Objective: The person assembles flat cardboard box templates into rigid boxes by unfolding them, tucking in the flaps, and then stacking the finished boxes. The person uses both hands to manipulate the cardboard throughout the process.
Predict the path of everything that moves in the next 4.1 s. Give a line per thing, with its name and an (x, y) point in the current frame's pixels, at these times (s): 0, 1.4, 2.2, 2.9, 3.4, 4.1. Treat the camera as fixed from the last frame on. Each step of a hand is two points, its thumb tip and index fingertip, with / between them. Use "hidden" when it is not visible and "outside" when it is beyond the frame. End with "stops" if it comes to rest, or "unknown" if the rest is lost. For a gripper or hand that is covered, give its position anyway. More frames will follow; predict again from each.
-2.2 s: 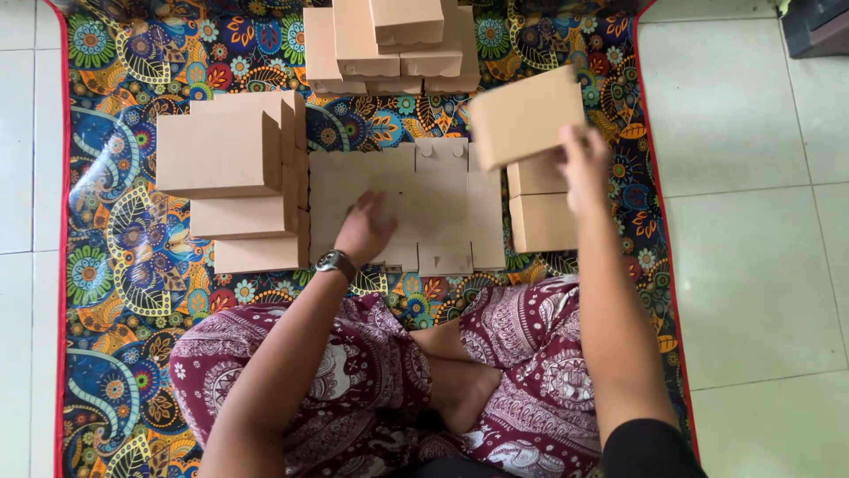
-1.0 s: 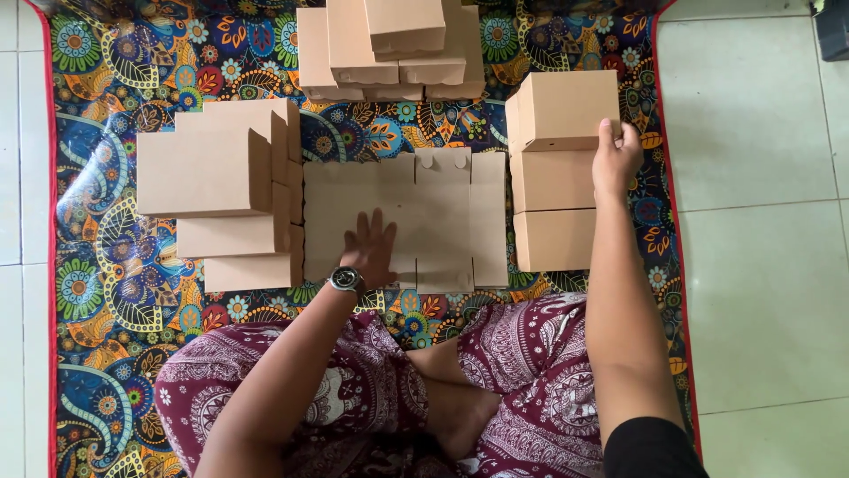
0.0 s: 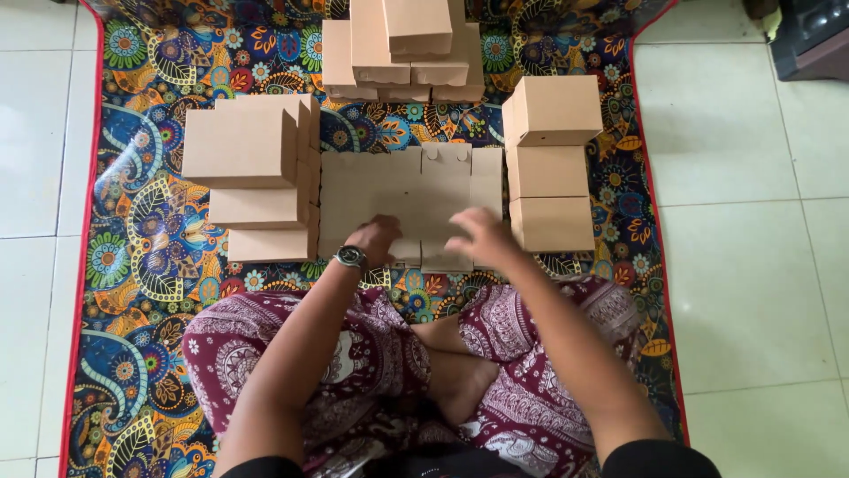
flat cardboard box template: (411, 208) (399, 205) (408, 218) (443, 203) (421, 203) (420, 192)
left hand: (393, 258)/(401, 236) (417, 242)/(418, 239) (418, 259)/(424, 232) (376, 209)/(407, 221) (377, 229)/(380, 226) (379, 240)/(399, 228)
right hand: (448, 243)/(453, 223) (422, 223)/(420, 223) (425, 234)/(429, 235) (401, 224)/(404, 197) (466, 218)/(489, 213) (455, 258)/(436, 232)

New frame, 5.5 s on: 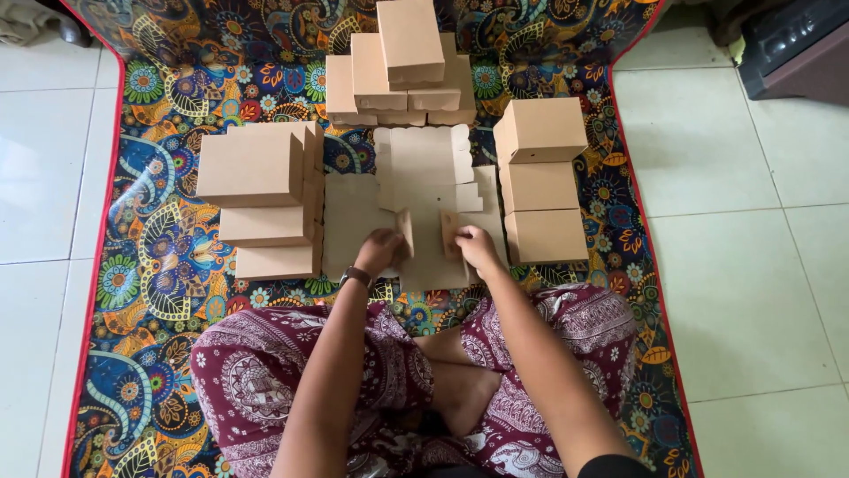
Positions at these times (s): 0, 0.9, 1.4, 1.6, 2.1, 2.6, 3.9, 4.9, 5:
flat cardboard box template: (426, 208) (428, 233) (429, 245) (425, 251) (419, 259) (423, 263) (426, 258) (420, 225) (420, 225)
left hand: (406, 237)/(398, 232) (398, 250)/(401, 248) (404, 257)/(404, 246) (398, 265)/(396, 264) (372, 249)/(370, 252) (396, 239)/(397, 238) (411, 224)/(401, 211) (372, 190)/(369, 164) (403, 222)/(406, 215)
right hand: (455, 238)/(456, 232) (458, 259)/(450, 242) (459, 263)/(452, 242) (460, 254)/(452, 244) (473, 242)/(464, 227) (456, 242)/(445, 235) (453, 235)/(452, 206) (473, 201)/(481, 177) (455, 223)/(440, 209)

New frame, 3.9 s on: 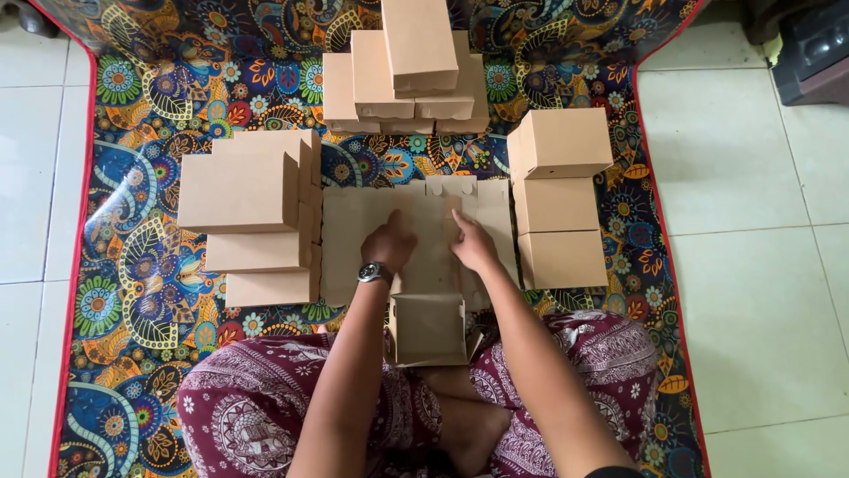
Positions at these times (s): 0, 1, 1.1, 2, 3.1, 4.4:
flat cardboard box template: (427, 272) (423, 245) (423, 245) (417, 223) (419, 226) (427, 235)
left hand: (411, 236)/(399, 219) (369, 209)/(365, 181) (404, 240)/(407, 232) (388, 280)/(390, 272) (388, 293)/(401, 257) (430, 294)/(424, 261)
right hand: (456, 247)/(455, 213) (482, 220)/(491, 192) (462, 245)/(446, 230) (450, 282)/(457, 278) (452, 304)/(439, 283) (458, 258)/(476, 237)

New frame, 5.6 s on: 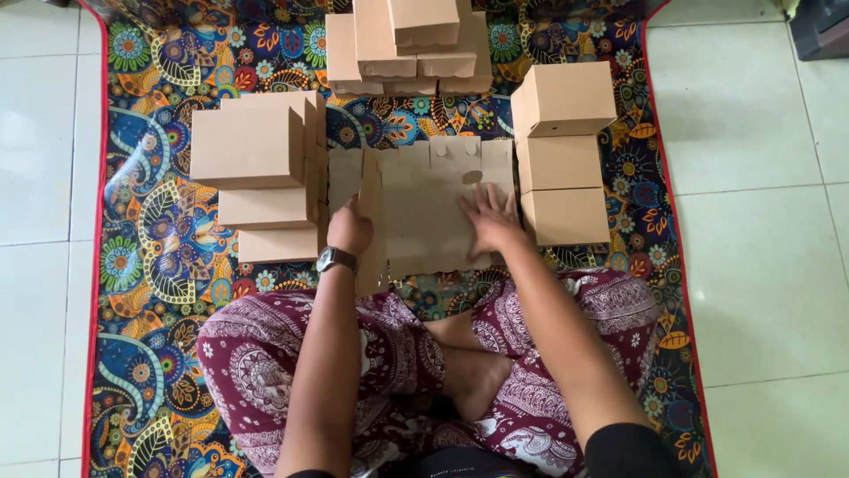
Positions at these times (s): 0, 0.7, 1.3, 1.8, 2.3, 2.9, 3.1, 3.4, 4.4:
flat cardboard box template: (419, 220) (410, 211) (409, 214) (409, 203) (414, 206) (412, 210) (408, 210) (411, 211) (413, 218)
left hand: (363, 222)/(361, 200) (364, 216)/(354, 193) (368, 216)/(360, 199) (378, 204)/(371, 190) (400, 214)/(390, 202) (414, 208)/(389, 192) (410, 209)/(398, 193) (402, 213)/(395, 181) (418, 233)/(398, 194)
right hand: (467, 263)/(460, 197) (470, 216)/(474, 188) (460, 223)/(457, 207) (480, 197)/(482, 189) (426, 220)/(423, 214) (437, 216)/(443, 195) (434, 220)/(441, 196) (431, 214)/(442, 192) (461, 259)/(463, 241)

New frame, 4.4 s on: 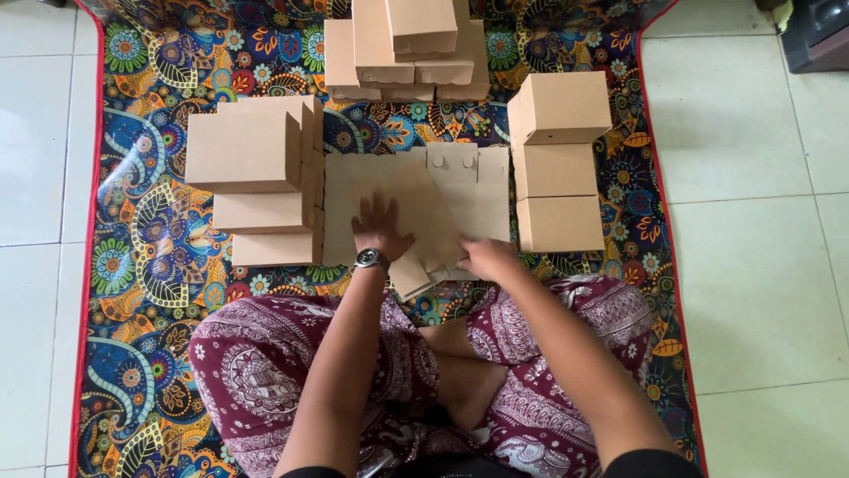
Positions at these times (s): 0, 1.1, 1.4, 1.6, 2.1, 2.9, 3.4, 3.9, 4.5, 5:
flat cardboard box template: (409, 222) (401, 222) (402, 223) (408, 224) (403, 226) (416, 193) (430, 188) (433, 183) stops
left hand: (414, 237)/(394, 198) (414, 234)/(391, 199) (414, 234)/(390, 198) (403, 235)/(376, 197) (364, 235)/(343, 221) (419, 265)/(423, 262) (435, 260)/(439, 279) (389, 232)/(386, 230) (414, 234)/(414, 236) (412, 234)/(414, 240)
right hand: (456, 264)/(459, 245) (445, 265)/(452, 257) (437, 270)/(443, 243) (434, 270)/(430, 237) (463, 213)/(453, 202) (457, 264)/(461, 230) (431, 259)/(429, 255) (419, 254)/(423, 252) (424, 236)/(426, 237) (427, 238)/(425, 237)

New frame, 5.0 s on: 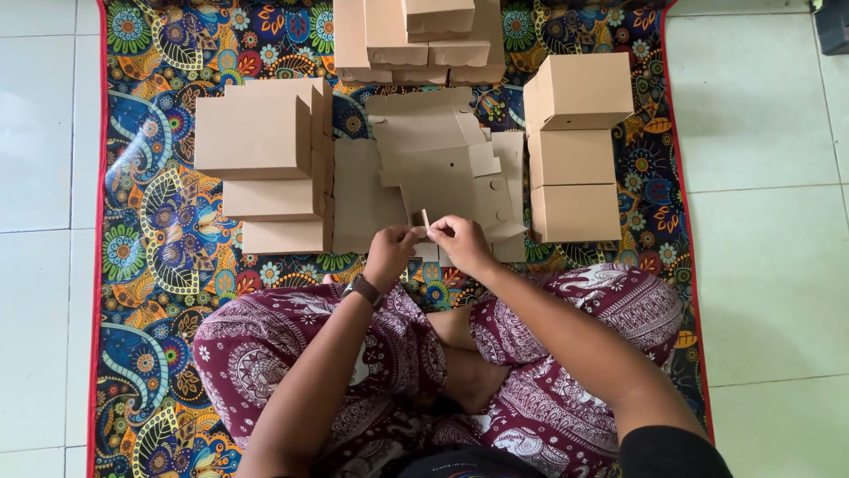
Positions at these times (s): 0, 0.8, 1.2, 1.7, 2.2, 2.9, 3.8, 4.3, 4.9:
flat cardboard box template: (440, 175) (448, 184) (444, 186) (429, 166) (416, 169) (425, 170) (422, 173) (431, 176) (468, 177)
left hand: (418, 231)/(420, 236) (434, 246)/(414, 243) (421, 247)/(409, 223) (422, 221)/(411, 204) (430, 231)/(430, 214) (436, 233)/(443, 223) (432, 246)/(444, 224) (393, 198)/(354, 195) (459, 270)/(460, 215)
right hand: (433, 236)/(431, 234) (440, 246)/(428, 240) (450, 234)/(450, 223) (477, 222)/(483, 212) (459, 229)/(467, 216) (447, 238)/(452, 223) (442, 243)/(447, 233) (473, 236)/(479, 216) (475, 187)/(474, 185)

